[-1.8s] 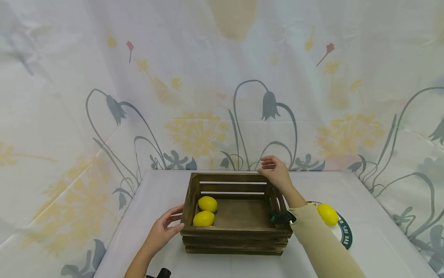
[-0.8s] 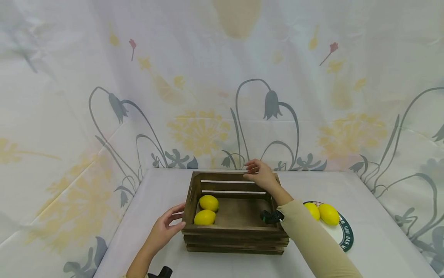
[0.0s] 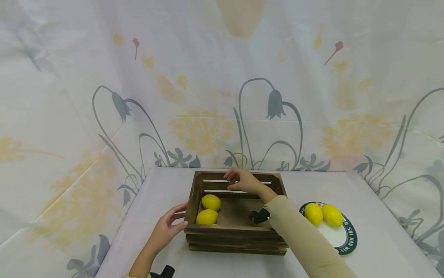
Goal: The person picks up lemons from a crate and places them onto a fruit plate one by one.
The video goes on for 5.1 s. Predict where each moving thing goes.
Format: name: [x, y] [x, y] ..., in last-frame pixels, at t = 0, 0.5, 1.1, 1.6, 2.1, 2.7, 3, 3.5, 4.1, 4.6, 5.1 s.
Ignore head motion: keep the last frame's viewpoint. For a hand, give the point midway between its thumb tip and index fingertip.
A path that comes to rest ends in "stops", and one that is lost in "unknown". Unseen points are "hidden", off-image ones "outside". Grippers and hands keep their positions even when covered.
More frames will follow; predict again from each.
yellow lemon: [211, 202] [211, 202] [211, 202] [214, 202] [227, 209] [221, 199] [220, 193] [225, 183] [238, 171] [254, 167] [269, 172]
right hand: [228, 182] [221, 188] [218, 198] [218, 203] [224, 210] [219, 198] [218, 192] [222, 181] [237, 169] [252, 165] [267, 170]

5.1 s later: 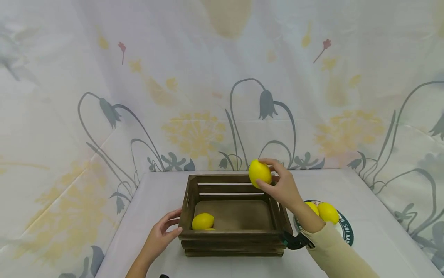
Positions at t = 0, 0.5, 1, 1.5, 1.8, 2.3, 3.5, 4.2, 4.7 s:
yellow lemon: [260, 174] [277, 179] [293, 182] [310, 187] [318, 191] [330, 201] [325, 231] stops
right hand: [260, 171] [276, 176] [293, 178] [310, 181] [317, 186] [329, 194] [323, 223] [328, 219] [330, 205]

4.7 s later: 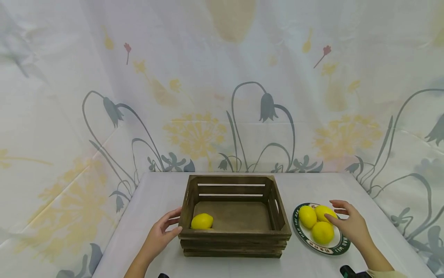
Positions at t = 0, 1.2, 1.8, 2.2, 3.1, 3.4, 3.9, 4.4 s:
right hand: [328, 208] [306, 179] [287, 168] [277, 165] [250, 165] [241, 169] [227, 177] [218, 187]

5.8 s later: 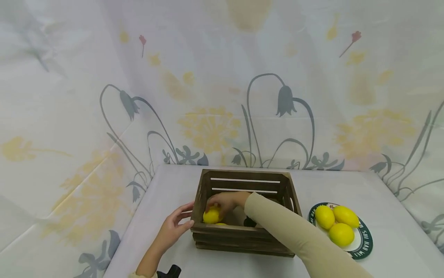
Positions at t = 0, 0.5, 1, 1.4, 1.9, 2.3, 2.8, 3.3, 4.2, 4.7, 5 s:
yellow lemon: [213, 215] [224, 212] [225, 207] [221, 198] [223, 185] [231, 177] [247, 171] [262, 172] [286, 180] [300, 189] [308, 194]
right hand: [216, 215] [224, 210] [224, 206] [220, 195] [223, 182] [233, 174] [250, 168] [265, 169] [289, 178] [302, 185] [310, 190]

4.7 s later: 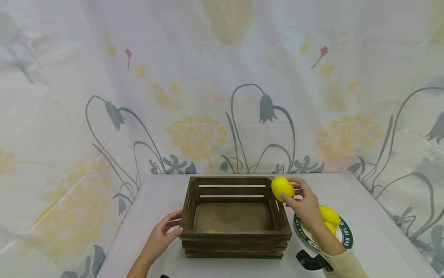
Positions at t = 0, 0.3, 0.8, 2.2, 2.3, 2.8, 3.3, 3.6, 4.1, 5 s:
yellow lemon: [282, 189] [290, 194] [302, 202] [338, 221] [340, 222] [338, 231] stops
right hand: [284, 186] [292, 190] [304, 198] [338, 215] [340, 216] [338, 225] [335, 228] [340, 226] [341, 214] [322, 192]

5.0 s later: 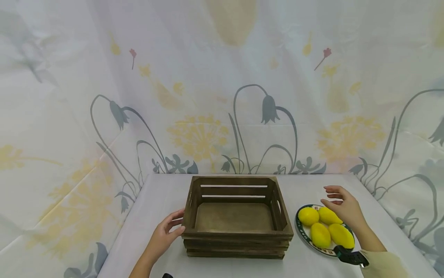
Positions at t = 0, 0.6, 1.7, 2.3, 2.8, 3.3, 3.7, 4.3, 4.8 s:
right hand: [324, 193] [308, 179] [280, 166] [262, 165] [244, 169] [228, 188] [219, 205] [214, 228] [212, 229]

